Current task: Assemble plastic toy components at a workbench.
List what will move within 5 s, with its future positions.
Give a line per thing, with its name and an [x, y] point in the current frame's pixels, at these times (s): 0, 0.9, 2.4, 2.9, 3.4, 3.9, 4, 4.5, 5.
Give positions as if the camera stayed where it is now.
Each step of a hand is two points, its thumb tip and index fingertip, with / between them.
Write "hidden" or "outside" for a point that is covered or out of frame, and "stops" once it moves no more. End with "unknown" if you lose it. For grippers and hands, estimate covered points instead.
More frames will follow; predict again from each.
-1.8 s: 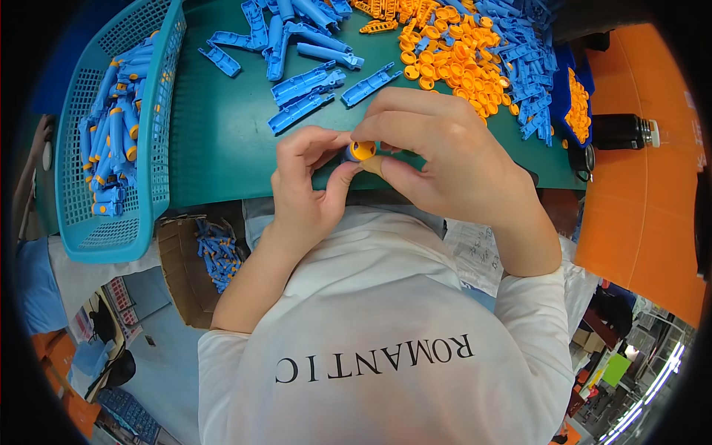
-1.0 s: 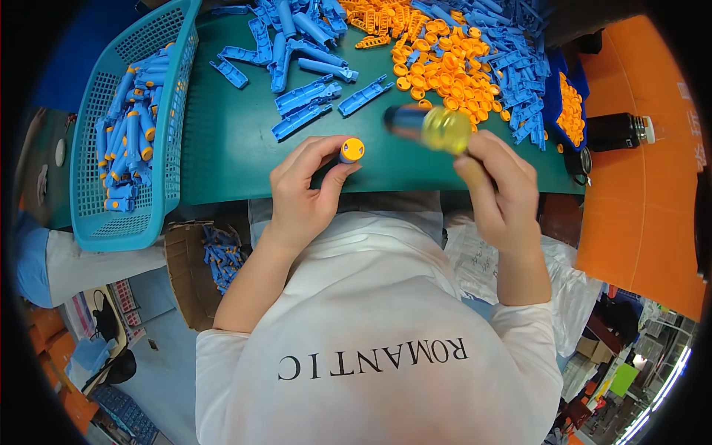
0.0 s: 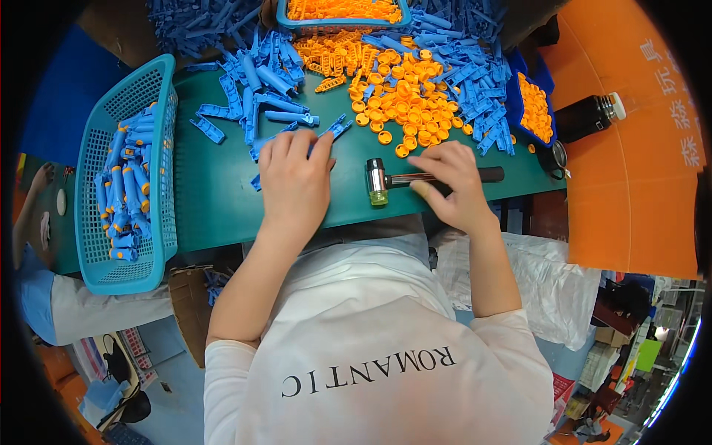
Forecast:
open blue half shell: [333, 131] [331, 183] [311, 195] [315, 192] [319, 189] [327, 181] stops
orange ribbed insert: [329, 83] [332, 94] [311, 188] [317, 188] stops
rounded blue half shell: hidden hidden hidden hidden hidden [472, 88] [487, 87] [336, 173] [332, 169]
left hand: [327, 161]/[330, 135] [299, 203]/[318, 178] [310, 200]/[314, 179] [307, 197]/[319, 186] [307, 197]/[314, 185] [308, 196]/[313, 179] [304, 192]/[307, 170] [301, 182]/[303, 156] [312, 203]/[295, 153]
right hand: [418, 180]/[415, 162] [338, 97]/[329, 86] [333, 195]/[325, 187] [332, 190]/[323, 186] [348, 208]/[332, 184] [472, 94]/[483, 84] [482, 94]/[491, 82] [348, 187]/[346, 148] [363, 173]/[353, 157]

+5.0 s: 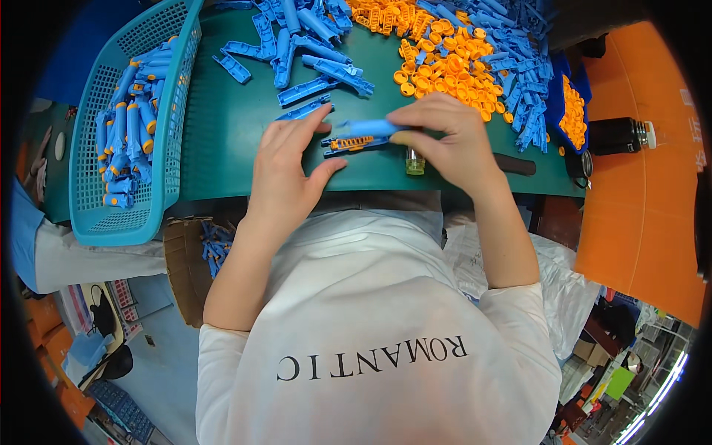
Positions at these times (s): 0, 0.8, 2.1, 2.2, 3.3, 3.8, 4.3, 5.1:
open blue half shell: [356, 147] [350, 150] [352, 167] [352, 168] [396, 261] [400, 246] [374, 267] [388, 240]
rounded blue half shell: [365, 128] [350, 142] [348, 158] [348, 160] [395, 252] [399, 234] [374, 258] [389, 230]
left hand: [336, 162]/[329, 104] [333, 155]/[330, 114] [341, 160]/[336, 158] [343, 158]/[338, 160] [352, 263]/[358, 245] [370, 262]/[364, 225] [367, 304]/[344, 267] [369, 239]/[375, 208]
right hand: [398, 137]/[391, 118] [383, 145]/[372, 134] [351, 169]/[344, 145] [350, 171]/[344, 147] [387, 271]/[380, 242] [386, 257]/[390, 225] [367, 283]/[363, 250] [373, 243]/[381, 215]

